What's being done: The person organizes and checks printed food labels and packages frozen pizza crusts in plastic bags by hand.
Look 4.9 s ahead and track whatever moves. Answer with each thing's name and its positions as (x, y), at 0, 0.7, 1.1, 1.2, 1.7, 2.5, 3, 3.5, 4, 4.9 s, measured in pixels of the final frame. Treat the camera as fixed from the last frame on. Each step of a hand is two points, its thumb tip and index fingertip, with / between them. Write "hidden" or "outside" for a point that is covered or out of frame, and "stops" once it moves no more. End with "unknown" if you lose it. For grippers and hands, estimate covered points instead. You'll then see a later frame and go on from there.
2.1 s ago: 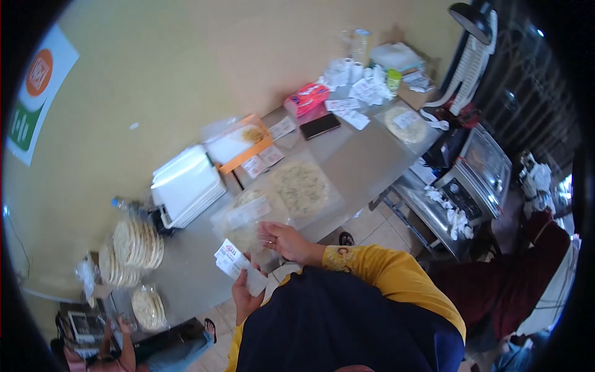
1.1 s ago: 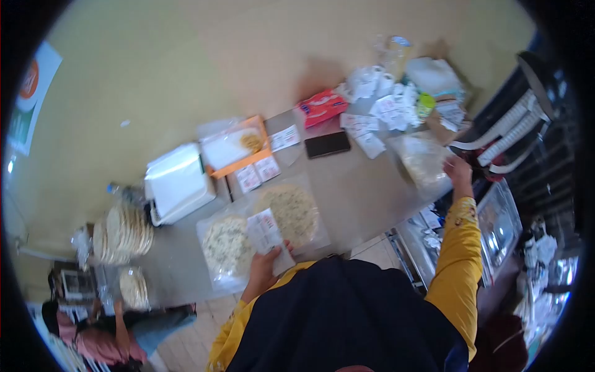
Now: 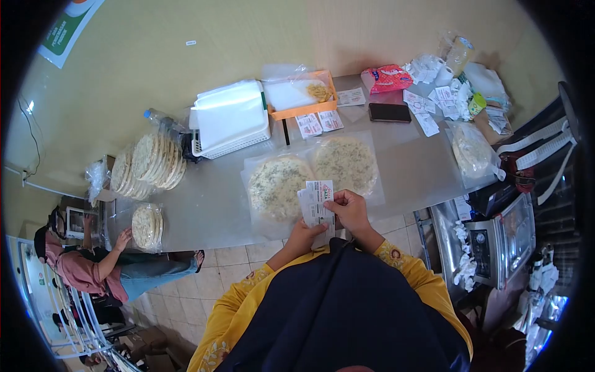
stack of printed labels: (317, 208) (294, 224) (330, 214) (329, 208) (336, 196) (343, 202) (342, 205) (338, 192) (347, 170) (316, 199)
bagged pizza: (345, 167) (345, 167) (345, 167) (345, 167) (345, 167) (345, 165) (347, 168) (428, 160) (471, 151) (473, 154)
printed food label: hidden (340, 232) (358, 235) (356, 233) (355, 210) (347, 168) (351, 167) hidden hidden (468, 138)
left hand: (326, 226)/(327, 214) (303, 234)/(307, 225) (334, 218)/(340, 216) (335, 210)/(341, 208) (338, 193)/(348, 192) (347, 200)/(356, 197) (346, 205)/(355, 202) (340, 193)/(347, 186) (360, 178)/(358, 172) (324, 212)/(327, 199)
right hand: (328, 202)/(331, 200) (342, 230)/(339, 230) (364, 233)/(363, 234) (361, 230)/(362, 233) (365, 205)/(365, 209) (358, 176)/(354, 175) (371, 181)/(363, 180) (450, 142)/(445, 138) (491, 158)/(495, 156) (329, 196)/(331, 193)

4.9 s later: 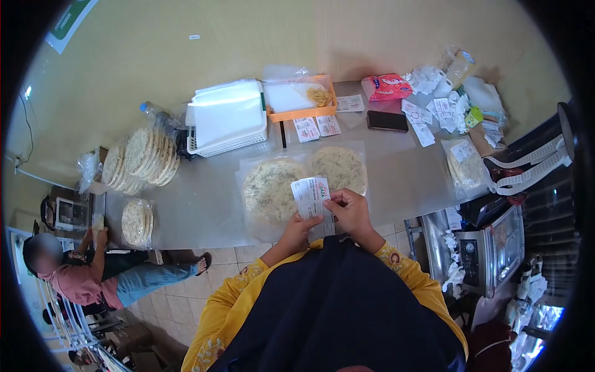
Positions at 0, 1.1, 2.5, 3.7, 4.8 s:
stack of printed labels: (313, 205) (321, 211) (356, 211) (338, 211) (361, 174)
bagged pizza: (338, 172) (338, 172) (354, 180) (363, 183) (468, 166)
printed food label: hidden (352, 252) (361, 178) (368, 173) (470, 157)
left hand: (321, 218)/(324, 205) (325, 214)/(328, 209) (362, 213)/(369, 210) (340, 221)/(342, 220) (373, 190)/(369, 176)
right hand: (326, 202)/(328, 199) (353, 247)/(355, 246) (360, 190)/(363, 191) (385, 195)/(382, 199) (495, 178)/(501, 180)

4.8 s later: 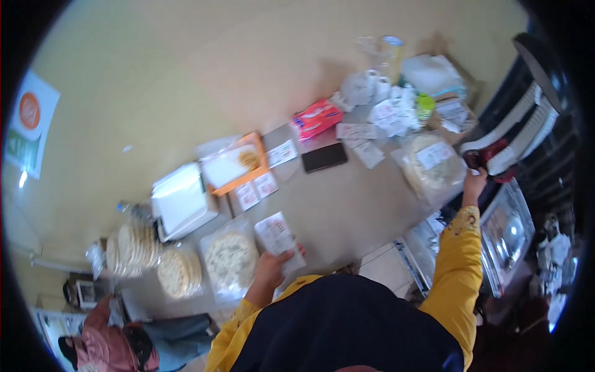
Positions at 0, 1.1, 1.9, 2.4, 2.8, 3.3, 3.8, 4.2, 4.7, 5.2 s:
stack of printed labels: (279, 242) (234, 296) (219, 308) (209, 303) (208, 304) (220, 309) (193, 310) (216, 310) (204, 309) (208, 311)
bagged pizza: (433, 166) (397, 213) (397, 213) (397, 213) (397, 213) (397, 213) (397, 213) (397, 213) hidden hidden
printed food label: (433, 154) (396, 201) (396, 201) (396, 201) (396, 201) (396, 201) (396, 201) (396, 201) hidden hidden
printed food label: hidden hidden hidden (241, 284) (241, 287) (252, 294) (277, 262) (281, 294) (252, 293) (242, 251)
left hand: (293, 254)/(291, 238) (245, 307)/(245, 296) (233, 318)/(232, 305) (222, 308)/(216, 298) (222, 309)/(216, 298) (218, 312)/(228, 302) (193, 315)/(202, 304) (213, 309)/(220, 301) (199, 306)/(208, 296) (204, 309)/(213, 299)
right hand: (469, 167)/(478, 166) (241, 299)/(242, 293) (224, 310)/(225, 305) (223, 305)/(221, 297) (223, 305)/(222, 299) (227, 302)/(230, 302) (258, 277)/(257, 282) (266, 301)/(266, 305) (248, 304)/(250, 306) (235, 267)/(235, 264)

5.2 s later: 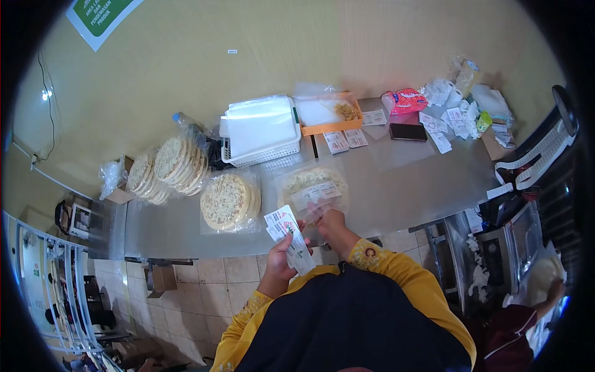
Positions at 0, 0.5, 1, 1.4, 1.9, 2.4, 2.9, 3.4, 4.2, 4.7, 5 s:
stack of printed labels: (289, 238) (290, 244) (328, 216) (377, 177) (372, 188) (288, 242) (282, 232) (294, 237) (296, 245) (347, 212) (370, 192)
bagged pizza: (314, 193) (314, 192) (407, 191) (473, 168) (481, 165) (481, 165) (481, 165) (481, 165) (481, 165) (481, 165) hidden
bagged pizza: hidden hidden (310, 195) (310, 195) (310, 195) (310, 195) (310, 195) (312, 197) (317, 199) (449, 184) (483, 165)
printed food label: (315, 194) (312, 192) (385, 175) (434, 163) (478, 152) (478, 152) (478, 152) (478, 152) (478, 152) (478, 152) hidden
printed food label: hidden hidden hidden hidden (378, 192) (364, 229) (324, 252) (316, 204) (312, 197) (435, 165) (484, 150)
left hand: (288, 233)/(300, 224) (290, 241)/(302, 233) (336, 219)/(334, 210) (388, 181)/(384, 174) (385, 194)/(380, 187) (293, 245)/(296, 238) (288, 233)/(292, 225) (300, 237)/(304, 226) (300, 249)/(305, 239) (357, 216)/(354, 209) (382, 199)/(377, 194)
right hand: (321, 200)/(318, 199) (324, 214)/(315, 213) (428, 171)/(420, 170) (494, 167)/(500, 166) (386, 187)/(387, 186) (368, 222)/(368, 226) (326, 248)/(328, 251) (327, 203)/(325, 204) (339, 201)/(332, 201) (461, 169)/(458, 168) (501, 168)/(502, 168)

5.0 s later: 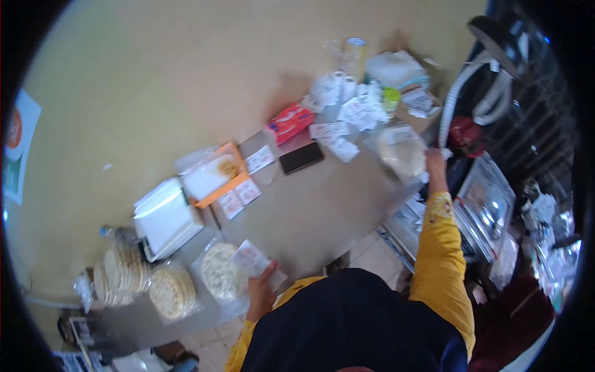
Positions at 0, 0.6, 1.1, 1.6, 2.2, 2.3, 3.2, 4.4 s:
stack of printed labels: (258, 263) (257, 259) (231, 296) (216, 315) (224, 311) (218, 312) (230, 319) (239, 299)
bagged pizza: (225, 271) (225, 271) (225, 271) (225, 271) (225, 271) (225, 271) (230, 275) (340, 228)
printed food label: hidden hidden (257, 278) (255, 276) (276, 302) (272, 304) (230, 270) hidden
left hand: (273, 266)/(268, 260) (276, 269)/(272, 259) (235, 304)/(243, 298) (213, 318)/(222, 308) (222, 311)/(229, 304) (217, 313)/(223, 304) (229, 320)/(237, 312) (242, 305)/(249, 295)
right hand: (424, 149)/(426, 147) (269, 262)/(268, 255) (245, 291)/(248, 288) (245, 288)/(247, 287) (270, 307)/(272, 307) (267, 309)/(268, 308) (242, 298)/(239, 293) (350, 214)/(344, 212)

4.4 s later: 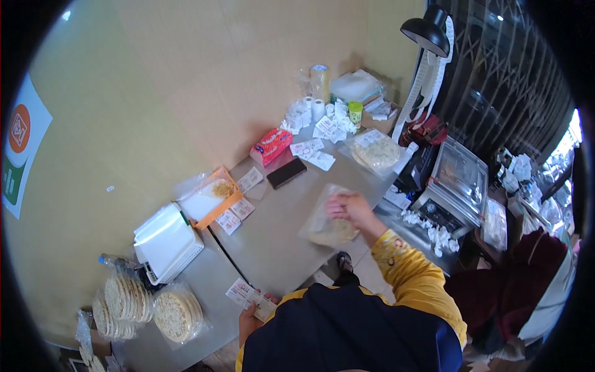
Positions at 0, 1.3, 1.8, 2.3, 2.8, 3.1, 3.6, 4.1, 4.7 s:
stack of printed labels: (250, 299) (311, 192) (300, 197) (289, 207) (285, 224) (279, 236) (273, 272) (270, 276) (286, 237)
bagged pizza: (331, 219) (376, 149) stops
left hand: (254, 303)/(259, 293) (322, 193)/(322, 190) (308, 194)/(309, 193) (292, 204)/(296, 198) (290, 224)/(287, 219) (288, 245)/(287, 238) (270, 279)/(270, 280) (267, 283)/(267, 283) (284, 242)/(278, 236)
right hand: (337, 198)/(332, 198) (305, 164)/(301, 165) (307, 149)/(307, 148) (324, 201)/(321, 202) (315, 199)/(311, 196) (280, 237)/(268, 221) (272, 278)/(270, 274) (278, 284)/(268, 271) (290, 244)/(279, 237)

